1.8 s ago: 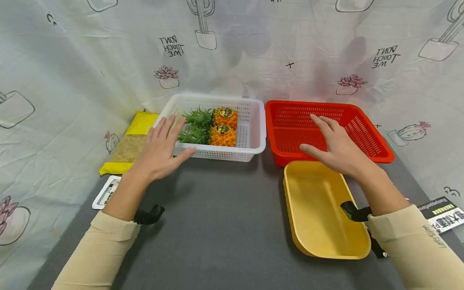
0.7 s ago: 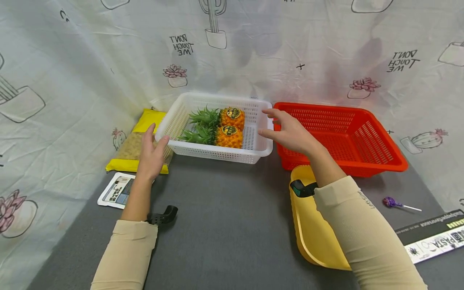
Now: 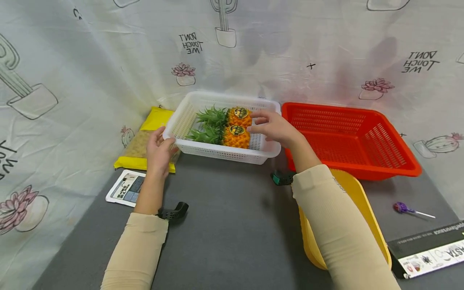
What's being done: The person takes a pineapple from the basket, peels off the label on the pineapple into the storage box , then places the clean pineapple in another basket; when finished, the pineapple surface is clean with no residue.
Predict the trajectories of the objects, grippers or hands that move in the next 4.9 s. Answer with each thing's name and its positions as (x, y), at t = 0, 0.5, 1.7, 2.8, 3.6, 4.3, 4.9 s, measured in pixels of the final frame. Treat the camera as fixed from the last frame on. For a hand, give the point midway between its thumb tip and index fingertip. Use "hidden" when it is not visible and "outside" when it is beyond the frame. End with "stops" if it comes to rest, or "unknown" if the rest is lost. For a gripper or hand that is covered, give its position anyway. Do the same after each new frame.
pineapple with green leaves: (233, 138) (233, 138) (231, 138) (229, 124) (235, 133) (244, 160) (252, 184)
round black and yellow sticker label: (236, 130) (236, 130) (236, 130) (239, 113) (246, 123) (258, 149) (262, 173)
right hand: (247, 123) (243, 128) (237, 136) (239, 119) (248, 130) (259, 156) (264, 179)

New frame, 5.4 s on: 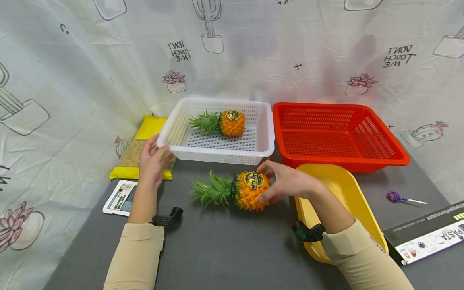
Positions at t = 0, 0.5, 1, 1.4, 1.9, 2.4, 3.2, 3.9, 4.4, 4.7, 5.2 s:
left hand: (160, 138) (160, 138) (154, 135) (175, 127) (221, 154) (241, 182) (243, 191) stops

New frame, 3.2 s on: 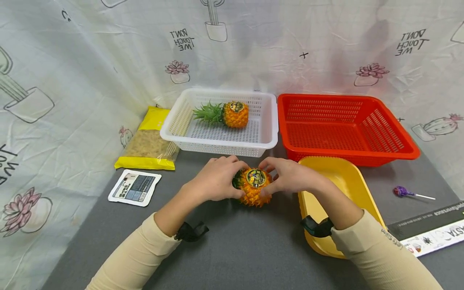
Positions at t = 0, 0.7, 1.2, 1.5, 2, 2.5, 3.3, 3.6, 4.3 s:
right hand: (257, 182) (254, 178) (258, 178) (258, 175) stops

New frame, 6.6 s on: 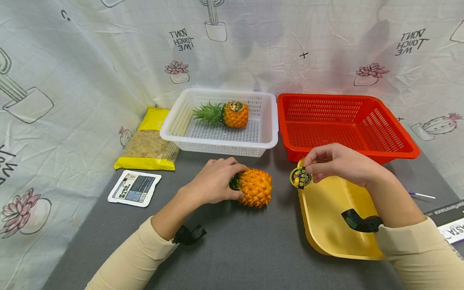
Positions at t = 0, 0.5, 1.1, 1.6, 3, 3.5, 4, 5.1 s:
round black and yellow sticker label: (300, 177) (313, 180) (310, 186) (309, 184) (310, 189) stops
right hand: (306, 172) (318, 174) (314, 180) (311, 180) (309, 179) (301, 171) (284, 170) (253, 181)

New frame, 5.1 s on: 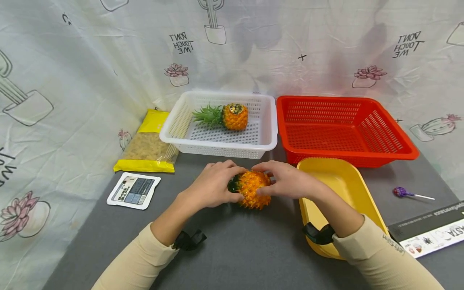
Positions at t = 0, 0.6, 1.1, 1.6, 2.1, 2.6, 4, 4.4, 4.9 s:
pineapple with green leaves: (248, 189) (247, 189) (247, 188) (247, 188) (247, 188) (246, 190) (287, 178) (305, 162) (323, 132)
left hand: (243, 186) (243, 186) (243, 185) (243, 185) (243, 185) (239, 183) (234, 147) stops
right hand: (253, 182) (251, 187) (251, 188) (251, 189) (252, 189) (251, 190) (296, 179) (316, 161) (338, 130)

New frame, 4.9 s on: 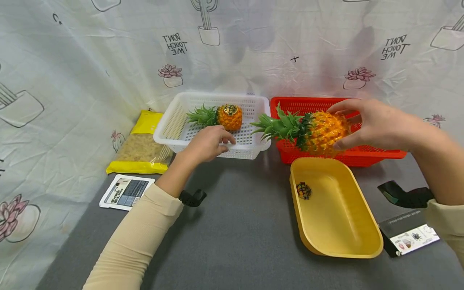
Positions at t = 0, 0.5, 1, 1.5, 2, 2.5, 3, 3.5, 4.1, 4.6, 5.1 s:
pineapple with green leaves: (315, 132) (333, 117) (336, 113) (329, 123) (325, 123) (324, 127) (323, 130) (324, 126) (321, 123) stops
right hand: (330, 131) (346, 112) (350, 110) (340, 120) (337, 121) (336, 126) (334, 126) (332, 106) (323, 113) stops

